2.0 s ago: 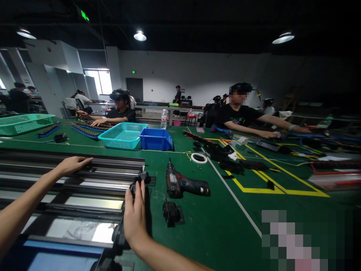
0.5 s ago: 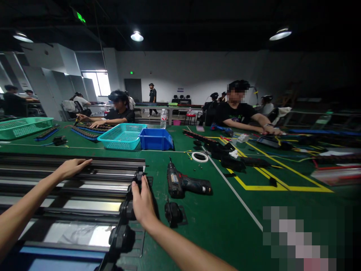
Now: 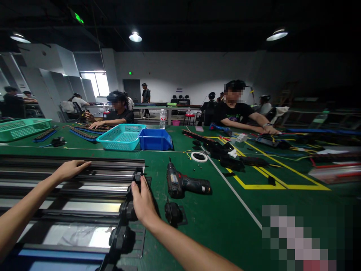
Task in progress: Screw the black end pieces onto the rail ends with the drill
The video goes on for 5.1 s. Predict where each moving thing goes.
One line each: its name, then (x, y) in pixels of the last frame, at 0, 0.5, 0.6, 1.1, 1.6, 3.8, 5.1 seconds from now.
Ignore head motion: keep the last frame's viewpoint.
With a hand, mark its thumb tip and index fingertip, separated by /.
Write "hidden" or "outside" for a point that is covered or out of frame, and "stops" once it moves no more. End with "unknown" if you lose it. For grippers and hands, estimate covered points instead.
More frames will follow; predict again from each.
black plastic end piece: (173, 212) (173, 212) (170, 210) (157, 176) (148, 167) stops
right hand: (136, 182)/(142, 176) (154, 208)/(147, 184) (173, 222)/(160, 192) (160, 184)/(155, 165) (149, 172)/(149, 166) (192, 173)/(191, 170) (169, 154)/(171, 150)

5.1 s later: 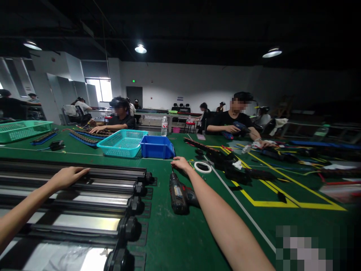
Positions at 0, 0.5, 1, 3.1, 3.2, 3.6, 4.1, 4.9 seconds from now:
black cordless drill: (181, 195) (181, 195) (181, 195) (193, 171) (192, 171) (190, 178) stops
left hand: (89, 171)/(87, 170) (88, 171)/(88, 170) (89, 170)/(87, 171) (90, 170)/(86, 173) (96, 167)/(92, 169) (147, 173)/(142, 170) (149, 174)/(147, 168) (149, 175)/(148, 169)
right hand: (172, 163)/(173, 159) (171, 164)/(173, 160) (172, 164)/(172, 164) (188, 168)/(184, 169) (188, 168)/(184, 168) (188, 175)/(180, 173) (188, 174)/(180, 175) (186, 175)/(178, 176)

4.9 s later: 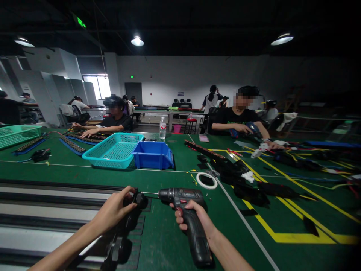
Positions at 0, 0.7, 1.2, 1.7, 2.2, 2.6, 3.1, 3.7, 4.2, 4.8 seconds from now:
left hand: (137, 205)/(137, 194) (136, 204)/(138, 189) stops

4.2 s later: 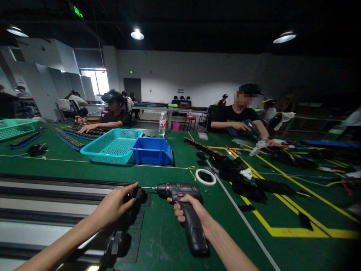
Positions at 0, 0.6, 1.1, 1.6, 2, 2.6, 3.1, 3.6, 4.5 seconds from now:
black cordless drill: (184, 202) (184, 203) (196, 197) (175, 214) (178, 220) stops
black plastic end piece: (140, 195) (140, 196) (141, 201) (139, 204) (139, 203) (138, 202) stops
left hand: (134, 199)/(139, 183) (135, 199)/(139, 183) (136, 200)/(137, 185) (132, 203)/(134, 190) (131, 204)/(134, 190) stops
right hand: (181, 199)/(171, 198) (183, 199)/(172, 199) (192, 200)/(186, 201) (186, 225)/(177, 204) (194, 247)/(178, 207) (211, 198)/(211, 199) (175, 176)/(174, 176) (169, 173)/(169, 173) (171, 175)/(170, 172)

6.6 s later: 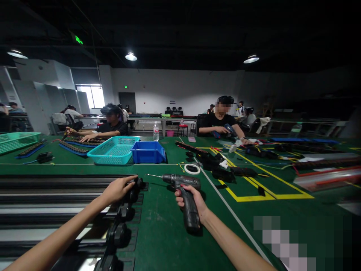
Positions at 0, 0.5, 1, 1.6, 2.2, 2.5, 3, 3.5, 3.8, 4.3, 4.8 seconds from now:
black cordless drill: (186, 192) (179, 195) stops
right hand: (184, 187)/(179, 190) (178, 193)/(174, 196) (176, 193)/(172, 196) (177, 192)/(173, 195) (176, 192)/(173, 195) (176, 192)/(172, 194) (176, 193)/(170, 194) stops

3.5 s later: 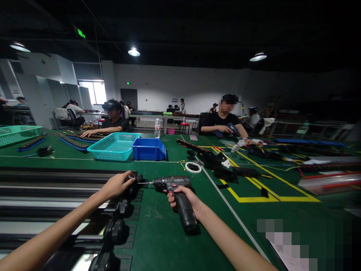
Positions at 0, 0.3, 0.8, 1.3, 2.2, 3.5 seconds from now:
left hand: (136, 179)/(134, 179) (136, 178)/(132, 185) stops

